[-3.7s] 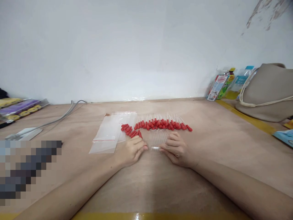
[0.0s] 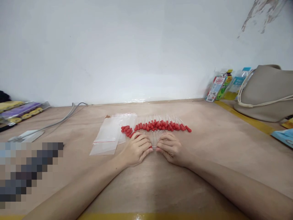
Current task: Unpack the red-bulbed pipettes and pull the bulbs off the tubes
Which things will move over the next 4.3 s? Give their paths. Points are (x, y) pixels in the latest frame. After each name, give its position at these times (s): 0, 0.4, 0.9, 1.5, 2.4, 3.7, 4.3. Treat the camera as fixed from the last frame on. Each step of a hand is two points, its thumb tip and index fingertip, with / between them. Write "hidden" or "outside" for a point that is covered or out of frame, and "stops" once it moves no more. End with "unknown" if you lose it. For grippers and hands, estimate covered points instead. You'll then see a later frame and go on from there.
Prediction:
red rubber bulb: (151, 149) (150, 149) (131, 126) (128, 130) hidden hidden hidden
clear glass pipette tube: (156, 149) (157, 149) (163, 136) (150, 139) hidden hidden hidden
red rubber bulb: hidden (136, 127) (136, 127) (136, 127) (136, 126) (149, 146) (148, 149)
left hand: (152, 149)/(151, 149) (151, 150)/(151, 150) (129, 130)/(134, 122) (132, 132)/(132, 131) (137, 124)/(133, 126) (151, 149)/(151, 146) (149, 150)/(149, 150)
right hand: (158, 149)/(157, 150) (161, 151)/(158, 150) (167, 139)/(163, 137) (150, 140)/(150, 140) (141, 154)/(148, 149) (156, 146)/(158, 148) (159, 150)/(158, 150)

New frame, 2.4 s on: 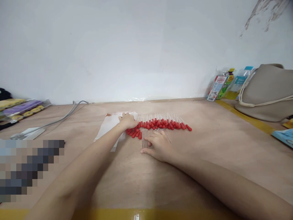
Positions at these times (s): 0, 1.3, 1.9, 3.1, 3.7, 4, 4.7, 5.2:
red rubber bulb: (136, 125) (149, 144) (148, 147) (129, 127) hidden hidden hidden hidden
clear glass pipette tube: hidden (155, 144) (156, 147) (150, 137) hidden hidden hidden hidden
red rubber bulb: hidden (140, 125) (140, 125) (140, 125) (139, 124) (137, 116) (148, 140) (150, 144)
clear glass pipette tube: hidden hidden hidden hidden hidden (141, 105) (157, 140) (156, 144)
left hand: (138, 122)/(134, 125) (151, 147)/(151, 144) (150, 148)/(149, 148) (132, 125)/(133, 126) (139, 124)/(136, 125) (135, 117)/(134, 119) (146, 142)/(148, 139) (151, 146)/(153, 144)
right hand: (141, 152)/(149, 147) (156, 144)/(158, 146) (159, 149)/(158, 148) (150, 138)/(151, 138) (143, 148)/(148, 136) (163, 133)/(163, 125) (158, 143)/(155, 139) (156, 144)/(154, 144)

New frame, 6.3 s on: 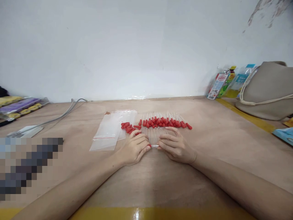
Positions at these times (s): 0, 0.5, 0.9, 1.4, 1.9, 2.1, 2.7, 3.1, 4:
red rubber bulb: (150, 146) (149, 149) (131, 123) (127, 123) (126, 126) hidden hidden hidden hidden
clear glass pipette tube: (157, 146) (158, 149) (165, 128) (156, 130) (152, 136) hidden hidden hidden hidden
red rubber bulb: hidden (140, 122) (140, 122) (140, 122) (140, 122) (140, 122) (140, 122) (137, 116) (149, 137)
clear glass pipette tube: hidden hidden hidden hidden hidden hidden hidden (141, 107) (157, 137)
left hand: (149, 147)/(149, 148) (146, 148)/(147, 150) (129, 126)/(134, 121) (130, 124)/(129, 124) (131, 125)/(131, 125) (130, 124)/(131, 124) (142, 121)/(137, 123) (137, 115)/(135, 120) (150, 139)/(151, 135)
right hand: (160, 147)/(157, 147) (166, 147)/(162, 147) (169, 132)/(165, 128) (158, 132)/(158, 133) (150, 138)/(155, 137) (148, 145)/(154, 136) (157, 138)/(159, 131) (162, 136)/(163, 132) (159, 140)/(155, 136)

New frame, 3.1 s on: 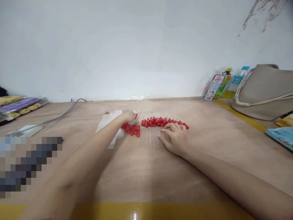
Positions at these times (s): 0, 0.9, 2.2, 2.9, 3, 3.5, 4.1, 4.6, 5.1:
red rubber bulb: (136, 116) (147, 136) (139, 135) (131, 123) (129, 126) hidden hidden hidden hidden
clear glass pipette tube: (140, 108) (155, 137) (163, 134) (157, 129) (156, 131) (153, 137) hidden hidden hidden
red rubber bulb: hidden hidden (143, 123) (143, 123) (143, 123) (143, 123) (143, 123) (141, 120) (145, 135)
clear glass pipette tube: hidden hidden hidden hidden hidden hidden hidden (145, 114) (155, 125)
left hand: (136, 115)/(134, 120) (148, 138)/(149, 135) (142, 141)/(146, 139) (132, 125)/(131, 123) (134, 127)/(132, 127) (133, 126)/(132, 127) (144, 122)/(142, 123) (141, 119)/(139, 121) (140, 140)/(143, 137)
right hand: (160, 135)/(161, 132) (157, 139)/(153, 136) (166, 139)/(160, 137) (160, 132)/(156, 131) (159, 132)/(156, 132) (152, 138)/(153, 135) (157, 134)/(157, 131) (160, 133)/(159, 130) (158, 139)/(155, 126)

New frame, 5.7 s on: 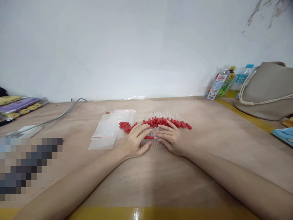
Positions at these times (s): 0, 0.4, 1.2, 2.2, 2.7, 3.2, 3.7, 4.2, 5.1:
red rubber bulb: (149, 138) (152, 140) (152, 143) (141, 137) (128, 122) hidden hidden hidden hidden
clear glass pipette tube: (158, 138) (156, 140) (156, 143) (168, 132) (171, 130) (168, 135) hidden hidden hidden
red rubber bulb: hidden hidden (144, 123) (144, 123) (144, 123) (144, 123) (142, 120) (143, 133) (152, 141)
clear glass pipette tube: hidden hidden hidden hidden hidden hidden hidden (157, 132) (156, 141)
left hand: (149, 142)/(152, 133) (152, 142)/(156, 137) (152, 145)/(155, 144) (141, 137)/(143, 135) (130, 122)/(131, 119) (139, 121)/(138, 122) (142, 118)/(140, 121) (142, 134)/(144, 133) (154, 144)/(157, 137)
right hand: (159, 140)/(155, 137) (157, 142)/(152, 138) (159, 145)/(154, 143) (173, 136)/(168, 132) (176, 134)/(174, 132) (168, 137)/(168, 134) (168, 135)/(168, 131) (172, 133)/(170, 121) (159, 143)/(153, 138)

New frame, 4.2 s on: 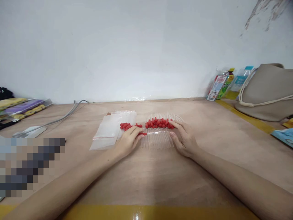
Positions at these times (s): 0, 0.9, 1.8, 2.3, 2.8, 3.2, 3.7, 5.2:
red rubber bulb: (143, 134) (151, 142) (150, 145) (130, 117) (133, 123) hidden hidden hidden
clear glass pipette tube: (157, 133) (156, 142) (157, 146) (170, 127) (172, 131) (171, 136) hidden hidden
red-bulbed glass pipette: hidden hidden (147, 122) (147, 122) (147, 122) (147, 122) (145, 115) (154, 141)
left hand: (143, 135)/(144, 134) (154, 145)/(156, 138) (149, 146)/(152, 146) (130, 120)/(132, 119) (137, 122)/(135, 123) (150, 126)/(144, 127) (143, 118)/(140, 123) (153, 144)/(156, 140)
right hand: (172, 133)/(170, 122) (158, 143)/(153, 139) (164, 146)/(158, 143) (177, 133)/(172, 127) (177, 135)/(174, 133) (172, 136)/(170, 134) (170, 135)/(169, 131) (159, 144)/(153, 137)

